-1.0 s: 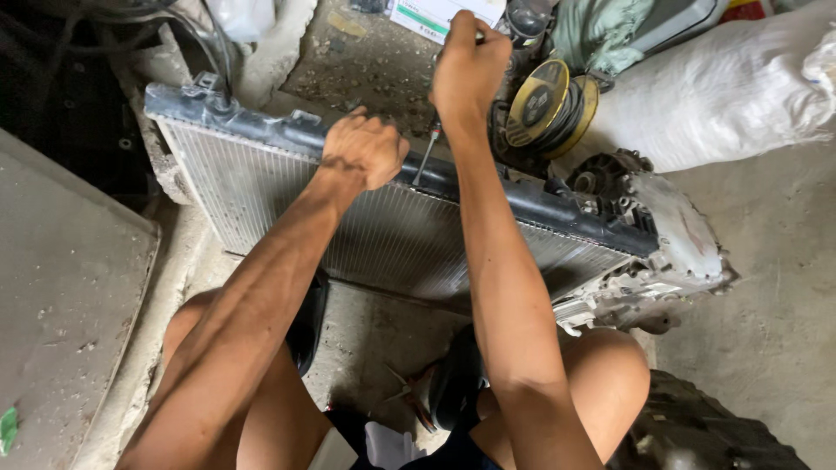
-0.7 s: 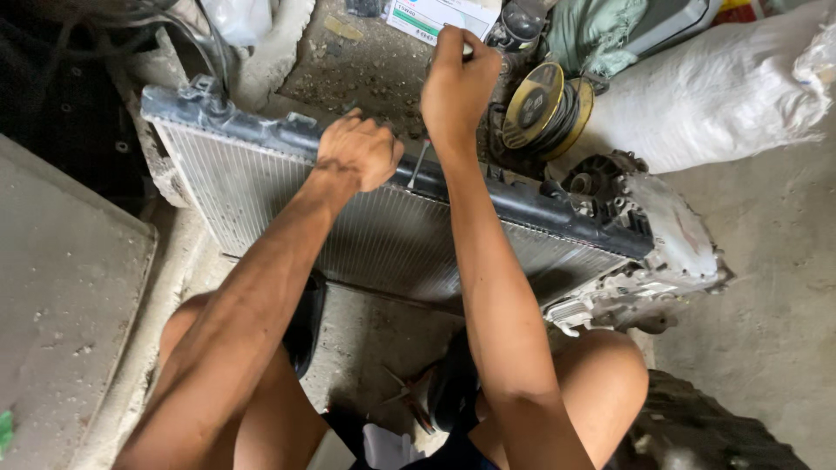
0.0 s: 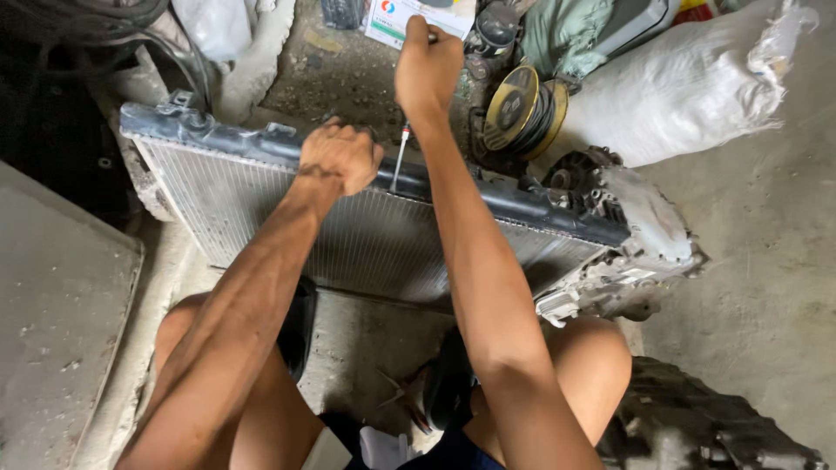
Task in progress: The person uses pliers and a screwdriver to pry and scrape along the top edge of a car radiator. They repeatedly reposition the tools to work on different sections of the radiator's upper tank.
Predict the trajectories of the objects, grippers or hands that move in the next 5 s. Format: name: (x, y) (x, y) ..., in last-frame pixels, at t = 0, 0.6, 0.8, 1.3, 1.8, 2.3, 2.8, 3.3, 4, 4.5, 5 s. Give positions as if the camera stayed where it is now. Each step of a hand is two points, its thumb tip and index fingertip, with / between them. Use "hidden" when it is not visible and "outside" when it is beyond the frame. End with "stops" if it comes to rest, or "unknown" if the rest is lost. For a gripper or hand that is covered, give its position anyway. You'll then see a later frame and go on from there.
car radiator with black plastic tank: (370, 228) (383, 232) (387, 233) (406, 240) (376, 226) (371, 262) (382, 267) (378, 274) (384, 263) (391, 248) (395, 244)
screwdriver with black and red handle: (410, 115) (500, 173) (519, 220) (578, 198) (571, 279) (599, 320) (587, 279) (515, 242) (446, 240) (446, 225) (429, 224)
left hand: (388, 145)/(366, 147) (380, 146)/(368, 145) (382, 154)/(372, 128) (352, 189)/(337, 92) (320, 190)/(288, 137) (294, 247)/(271, 195) (321, 245)/(294, 202) (351, 252)/(347, 184) (386, 241)/(345, 202) (390, 219)/(345, 191) (386, 173)/(349, 191)
right hand: outside/(399, 21) (493, 96)/(497, 128) (511, 155)/(513, 156) (551, 178)/(561, 171) (521, 261)/(535, 194) (537, 302)/(545, 241) (560, 283)/(574, 231) (476, 248)/(496, 214) (425, 218)/(451, 221) (484, 192)/(460, 225) (452, 215)/(429, 226)

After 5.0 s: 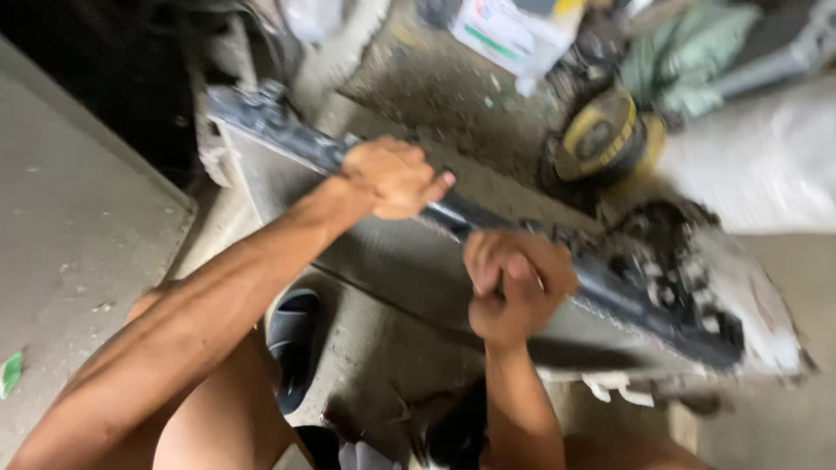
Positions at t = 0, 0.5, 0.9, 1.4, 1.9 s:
screwdriver with black and red handle: (494, 261) (505, 208) (497, 183) (520, 160) (483, 225)
left hand: (452, 182)/(406, 194) (447, 185)/(407, 197) (449, 178)/(409, 190) (433, 179)/(395, 196) (447, 183)/(410, 189)
right hand: (529, 258)/(493, 262) (564, 145)/(527, 192) (557, 101)/(530, 130) (566, 89)/(551, 123) (514, 168)/(490, 214)

